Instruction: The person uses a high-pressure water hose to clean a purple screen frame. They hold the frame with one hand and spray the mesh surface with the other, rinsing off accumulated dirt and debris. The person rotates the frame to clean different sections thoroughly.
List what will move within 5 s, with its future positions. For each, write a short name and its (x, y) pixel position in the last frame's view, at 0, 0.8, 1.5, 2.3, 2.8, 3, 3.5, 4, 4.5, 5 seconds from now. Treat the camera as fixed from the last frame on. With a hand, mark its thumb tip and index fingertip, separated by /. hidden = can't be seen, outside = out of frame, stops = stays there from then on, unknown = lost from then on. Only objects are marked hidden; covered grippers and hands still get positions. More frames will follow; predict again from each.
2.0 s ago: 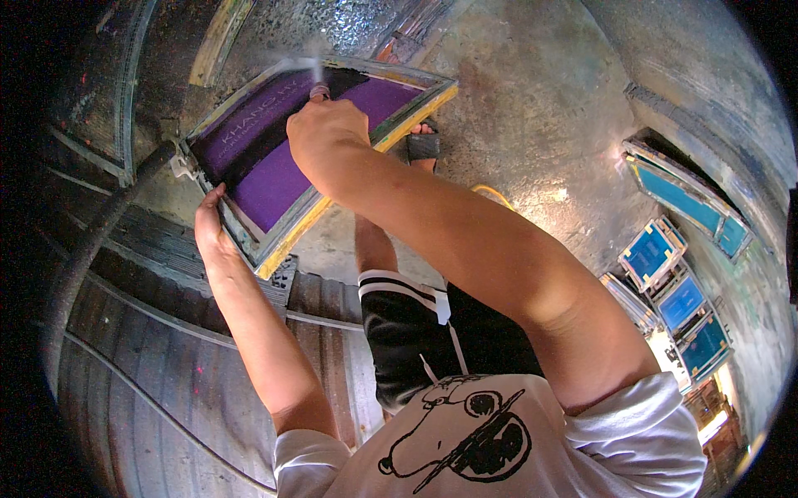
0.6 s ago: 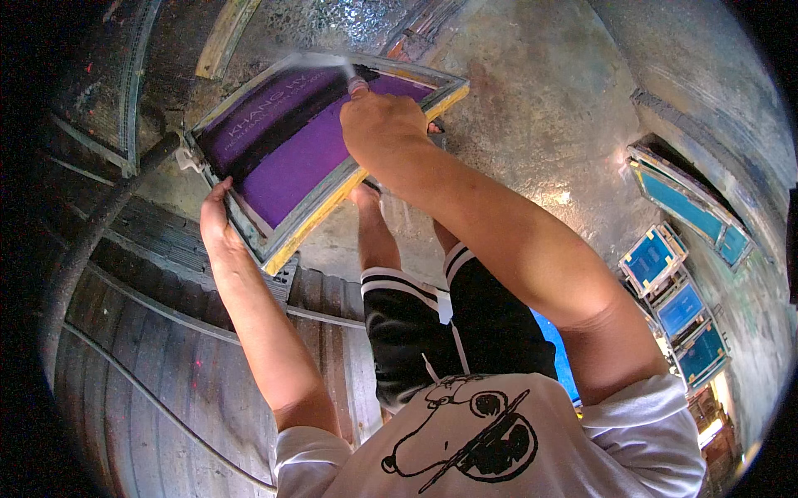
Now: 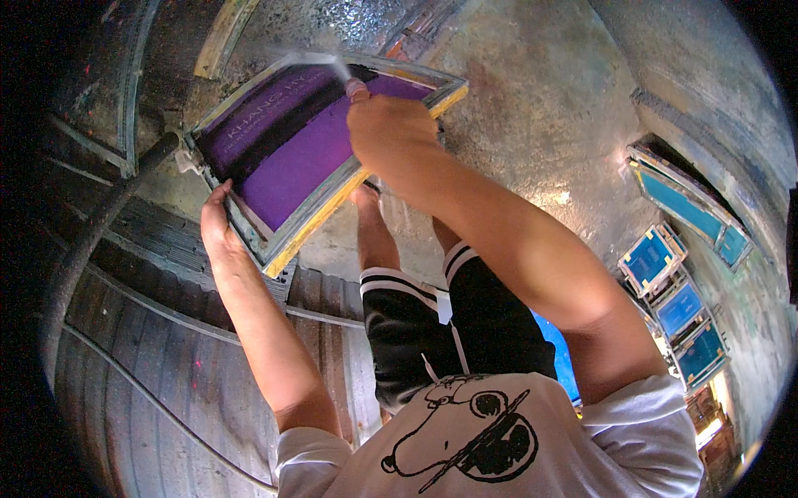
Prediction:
pressure spray gun with yellow hose: (359, 93) (423, 103) (410, 104) (414, 106) (412, 104) (404, 103) (401, 105) (395, 105) (387, 111) (398, 101)
right hand: (363, 119)/(370, 103) (454, 122)/(446, 107) (435, 124)/(433, 107) (432, 132)/(431, 111) (432, 130)/(430, 111) (426, 131)/(425, 111) (421, 130)/(420, 113) (414, 132)/(410, 110) (408, 149)/(411, 121) (418, 129)/(414, 106)

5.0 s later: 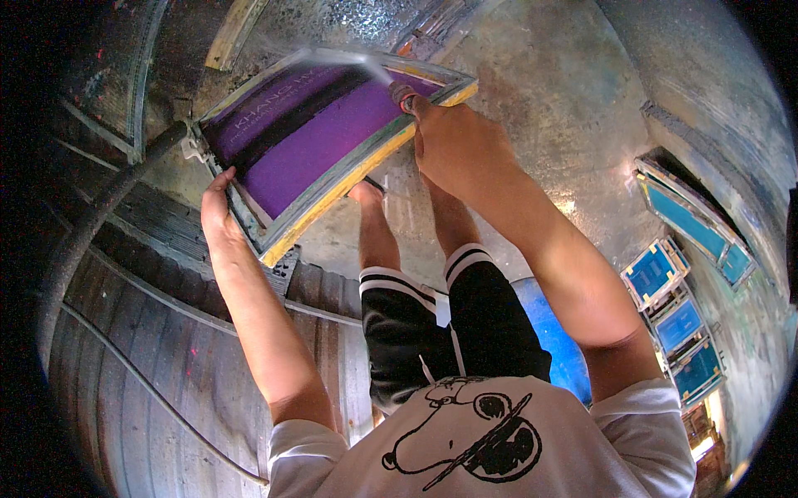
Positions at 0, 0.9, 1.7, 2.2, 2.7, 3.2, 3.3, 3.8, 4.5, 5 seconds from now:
pressure spray gun with yellow hose: (405, 98) (399, 94) (395, 91) (398, 92) (392, 90) (383, 86) (384, 85) (386, 98) (430, 98) (423, 97)
right hand: (424, 127)/(422, 104) (415, 120)/(419, 104) (412, 119)/(415, 103) (413, 119)/(414, 103) (411, 117)/(413, 101) (399, 115)/(401, 97) (400, 116)/(403, 100) (404, 123)/(406, 107) (452, 121)/(452, 105) (442, 117)/(444, 101)

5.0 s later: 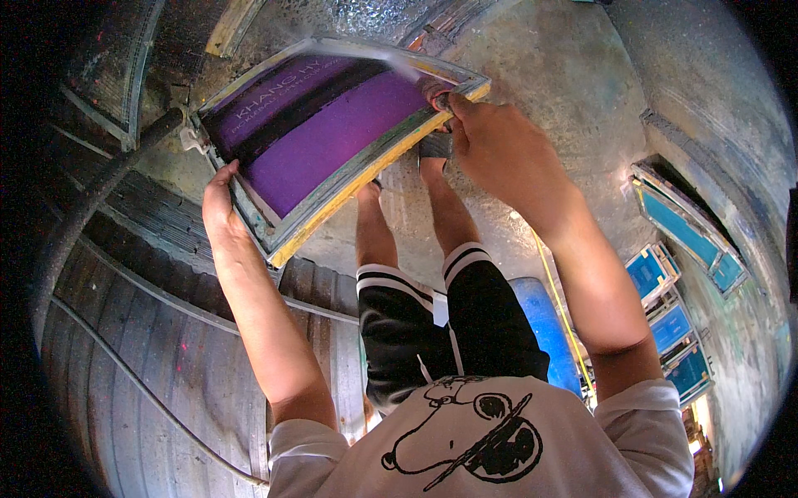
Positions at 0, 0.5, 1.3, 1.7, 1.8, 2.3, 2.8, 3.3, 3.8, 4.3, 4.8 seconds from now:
pressure spray gun with yellow hose: (440, 98) (473, 107) (461, 98) (455, 84) (452, 80) (435, 90) (445, 78) (430, 86) (450, 73) (421, 88) (434, 70)
right hand: (459, 120)/(460, 103) (508, 138)/(500, 110) (495, 122)/(481, 98) (491, 105)/(476, 86) (489, 103)/(473, 83) (473, 109)/(460, 89) (474, 101)/(466, 88) (465, 99)/(456, 90) (476, 88)/(462, 72) (455, 100)/(442, 84) (468, 90)/(457, 72)

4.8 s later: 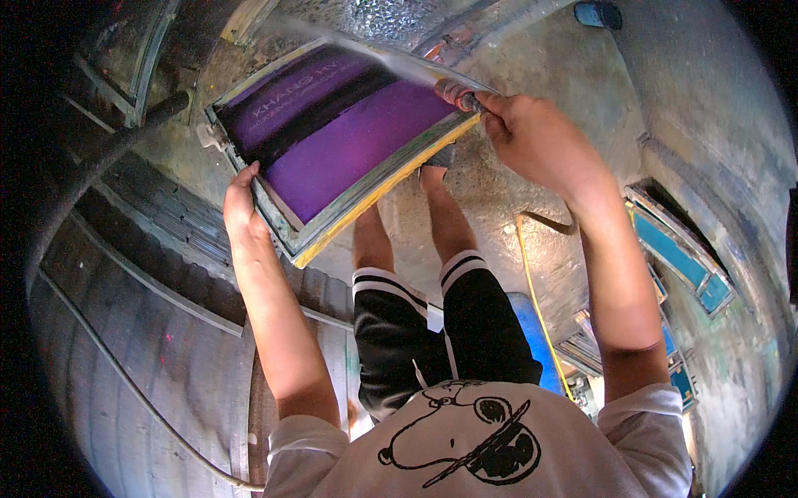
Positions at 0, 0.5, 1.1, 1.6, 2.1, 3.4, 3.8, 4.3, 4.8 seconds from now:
purple screen printing frame: (332, 123) (335, 119) (328, 118) (324, 117) (323, 117) (324, 116) (312, 108) (296, 95) (294, 93)
pressure spray gun with yellow hose: (463, 97) (467, 85) (429, 91) (411, 96) (396, 97) (385, 147) (347, 84) (322, 58) (319, 52)
left hand: (255, 163)/(265, 158) (260, 163)/(262, 158) (264, 156)/(267, 149) (269, 153)/(265, 146) (270, 153)/(264, 143) (271, 158)/(265, 145) (258, 133)/(259, 128) (242, 99)/(243, 98) (239, 100)/(240, 98)
right hand: (493, 120)/(482, 101) (498, 109)/(495, 96) (451, 115)/(453, 99) (426, 125)/(435, 106) (412, 121)/(421, 105) (428, 191)/(426, 149) (369, 112)/(377, 96) (338, 74)/(341, 60) (331, 67)/(335, 58)

